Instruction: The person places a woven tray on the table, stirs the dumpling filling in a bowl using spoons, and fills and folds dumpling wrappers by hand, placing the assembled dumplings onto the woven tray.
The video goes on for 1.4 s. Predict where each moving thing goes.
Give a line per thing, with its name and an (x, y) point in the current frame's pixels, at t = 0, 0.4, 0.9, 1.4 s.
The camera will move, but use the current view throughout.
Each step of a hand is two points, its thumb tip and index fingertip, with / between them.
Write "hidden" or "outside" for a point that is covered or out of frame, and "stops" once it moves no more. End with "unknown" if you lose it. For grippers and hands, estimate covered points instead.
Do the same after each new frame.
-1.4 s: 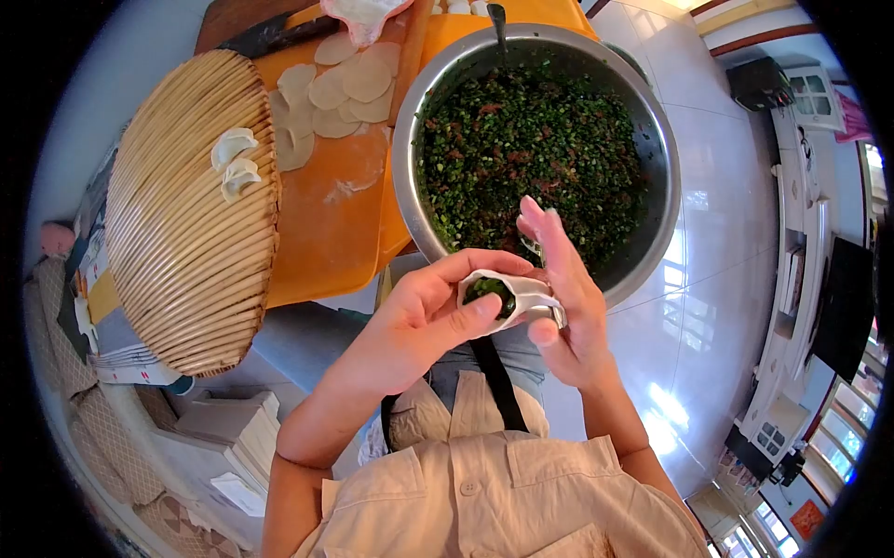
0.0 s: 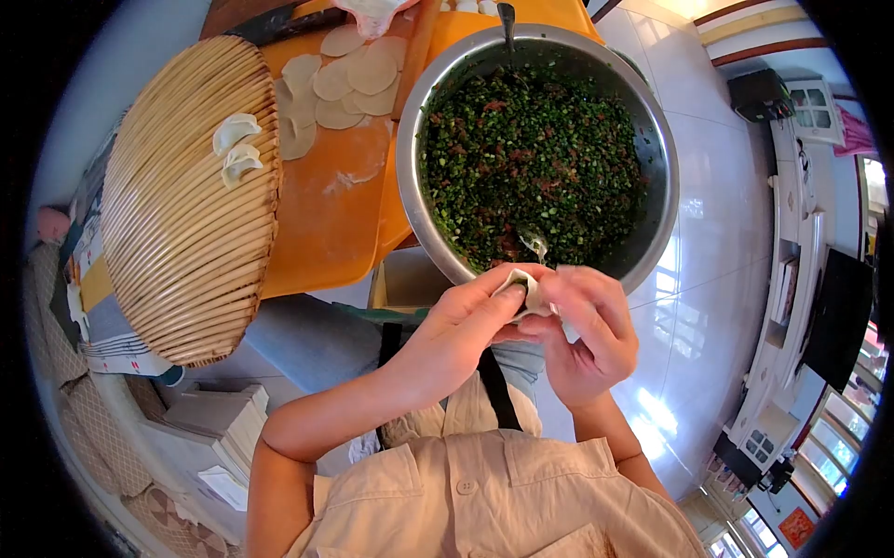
dumpling wrapper with green filling: (524, 294) (524, 300) (523, 304) (533, 314)
left hand: (515, 290)/(547, 271) (516, 293)/(548, 274) (494, 274)/(547, 284) (483, 261)/(559, 285)
right hand: (526, 308)/(542, 288) (534, 309)/(544, 297) (524, 316)/(540, 302) (513, 321)/(532, 289)

